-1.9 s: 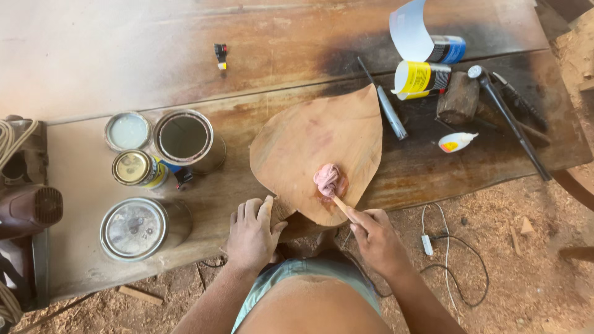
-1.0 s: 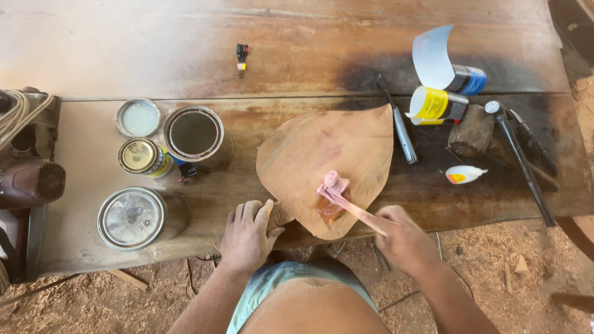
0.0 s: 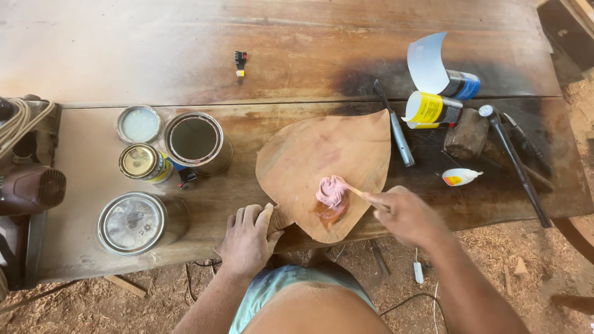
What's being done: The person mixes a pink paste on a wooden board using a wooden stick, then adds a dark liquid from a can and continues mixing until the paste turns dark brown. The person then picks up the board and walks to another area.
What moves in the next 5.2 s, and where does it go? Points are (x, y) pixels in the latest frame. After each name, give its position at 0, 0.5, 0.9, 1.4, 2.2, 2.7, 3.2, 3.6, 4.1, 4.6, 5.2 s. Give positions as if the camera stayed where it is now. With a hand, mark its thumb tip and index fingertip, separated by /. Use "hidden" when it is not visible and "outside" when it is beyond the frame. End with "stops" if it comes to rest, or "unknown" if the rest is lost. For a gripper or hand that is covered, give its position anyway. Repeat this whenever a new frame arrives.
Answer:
wooden mixing stick: (364, 195) (364, 197) (368, 191) (371, 191) (356, 217) (388, 193) (382, 210) (373, 215) (346, 223) (336, 228) (352, 215)
right hand: (376, 213)/(368, 200) (377, 207)/(366, 192) (382, 198)/(366, 185) (384, 197)/(372, 185) (368, 225)/(361, 215) (402, 205)/(393, 193) (398, 235)/(386, 212) (391, 235)/(381, 218) (358, 242)/(353, 223) (343, 243)/(339, 224) (355, 238)/(359, 214)

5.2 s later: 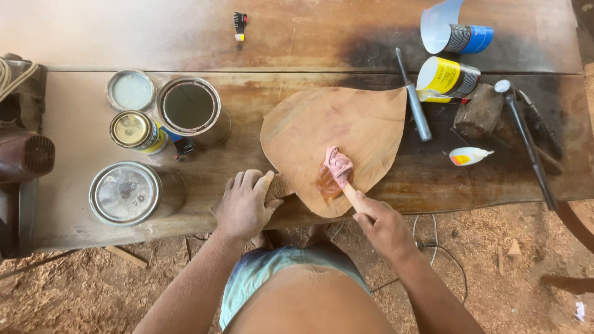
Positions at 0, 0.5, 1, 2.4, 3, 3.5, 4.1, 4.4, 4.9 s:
wooden mixing stick: (353, 196) (344, 202) (333, 216) (359, 189) (347, 206) (369, 176) (367, 183) (353, 188) (354, 204)
right hand: (355, 219)/(360, 195) (355, 230)/(355, 207) (342, 241)/(344, 219) (372, 213)/(360, 188) (360, 224)/(352, 205) (375, 194)/(373, 180) (381, 204)/(374, 181) (376, 204)/(360, 187) (377, 223)/(364, 203)

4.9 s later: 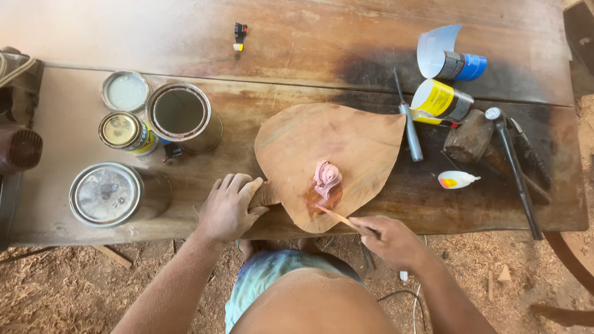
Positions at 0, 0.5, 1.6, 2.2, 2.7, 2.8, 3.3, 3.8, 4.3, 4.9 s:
wooden mixing stick: (340, 218) (355, 171) (367, 194) (358, 216) (379, 214) (369, 218) (330, 227) (320, 242) (312, 229) (310, 228)
leaf-shaped wooden board: (328, 161) (327, 160) (333, 167) (330, 169) (328, 170) (328, 171) (326, 174) (322, 176) (307, 170) (306, 169)
left hand: (264, 211)/(260, 179) (264, 212)/(259, 180) (260, 214)/(261, 180) (260, 213)/(259, 180) (259, 213)/(259, 180) (260, 213)/(259, 181) (260, 215)/(259, 182) (259, 218)/(257, 185) (258, 228)/(250, 197) (257, 229)/(249, 198)
right hand: (361, 239)/(350, 218) (372, 176)/(360, 166) (383, 199)/(371, 190) (368, 225)/(361, 212) (390, 227)/(390, 198) (375, 243)/(376, 214) (340, 250)/(338, 230) (316, 263)/(329, 235) (318, 258)/(325, 237) (310, 255)/(318, 235)

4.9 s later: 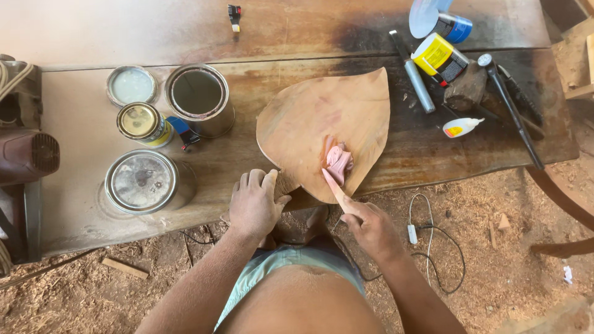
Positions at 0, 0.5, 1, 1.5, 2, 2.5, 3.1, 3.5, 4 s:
wooden mixing stick: (337, 191) (335, 220) (349, 211) (355, 207) (341, 196) (367, 177) (353, 180) (332, 193) (345, 183)
right hand: (342, 216)/(346, 197) (342, 236)/(336, 221) (367, 236)/(366, 217) (370, 220)/(366, 206) (354, 214)/(354, 197) (373, 184)/(374, 169) (368, 206)/(364, 183) (348, 217)/(343, 199) (358, 203)/(358, 184)

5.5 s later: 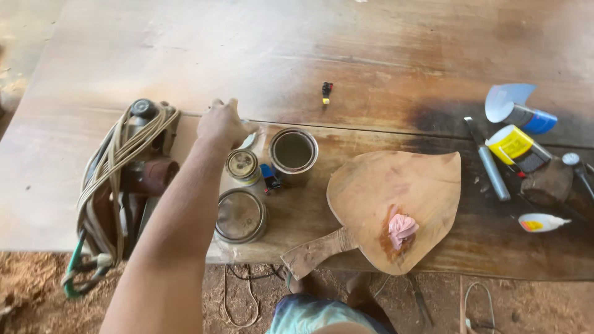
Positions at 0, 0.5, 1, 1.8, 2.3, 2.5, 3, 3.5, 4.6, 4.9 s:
wooden mixing stick: hidden hidden (452, 325) (438, 323) (436, 314) (440, 315) (448, 309) (483, 290) (441, 279) (430, 270)
tall metal can: (293, 156) (293, 156) (293, 156) (292, 155) (289, 145) (275, 132) stops
silver can lid: (246, 140) (246, 129) (298, 147) (293, 148) (289, 137) (275, 123) stops
small yellow-labeled can: (244, 168) (244, 168) (244, 168) (244, 168) (244, 168) (244, 168) (254, 160) (323, 214) (324, 211) (326, 210)
small gold can lid: (241, 163) (241, 163) (241, 163) (241, 163) (241, 163) (241, 163) (249, 157) (324, 213) (324, 206) (326, 206)
left hand: (258, 126)/(232, 100) (264, 135)/(242, 104) (302, 169)/(283, 143) (314, 183)/(308, 134) (305, 179)/(310, 127) (288, 154)/(264, 87) (259, 179)/(240, 141) (315, 229)/(334, 193) (326, 223)/(323, 200) (329, 222)/(326, 202)

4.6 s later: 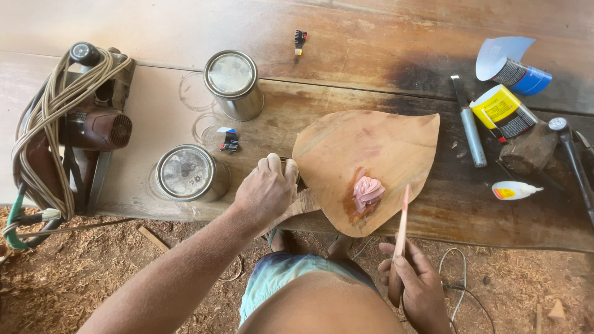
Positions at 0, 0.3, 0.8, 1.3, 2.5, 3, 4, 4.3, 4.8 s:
wooden mixing stick: (400, 243) (390, 235) (338, 199) (277, 181) (324, 203) (362, 211) (395, 226) (396, 217) (392, 219)
small yellow-labeled can: (288, 173) (289, 172) (288, 179) (288, 179) (288, 179) (288, 179) (284, 173) (268, 152) (268, 152)
small gold can lid: (286, 167) (284, 168) (266, 161) (263, 158) (272, 165) (273, 165) (283, 169) (267, 147) (267, 147)
left hand: (287, 185)/(286, 161) (289, 183)/(287, 163) (279, 161)/(278, 157) (276, 153)/(275, 160) (271, 156)/(270, 162) (270, 158)/(269, 165) (286, 192)/(286, 165) (283, 186)/(282, 156) (308, 213)/(297, 193)
right hand: (400, 256)/(396, 236) (392, 252)/(384, 234) (374, 218)/(363, 200) (283, 177)/(297, 175) (347, 220)/(340, 211) (386, 239)/(381, 225) (406, 270)/(409, 237) (409, 255)/(410, 224) (407, 244)/(403, 226)

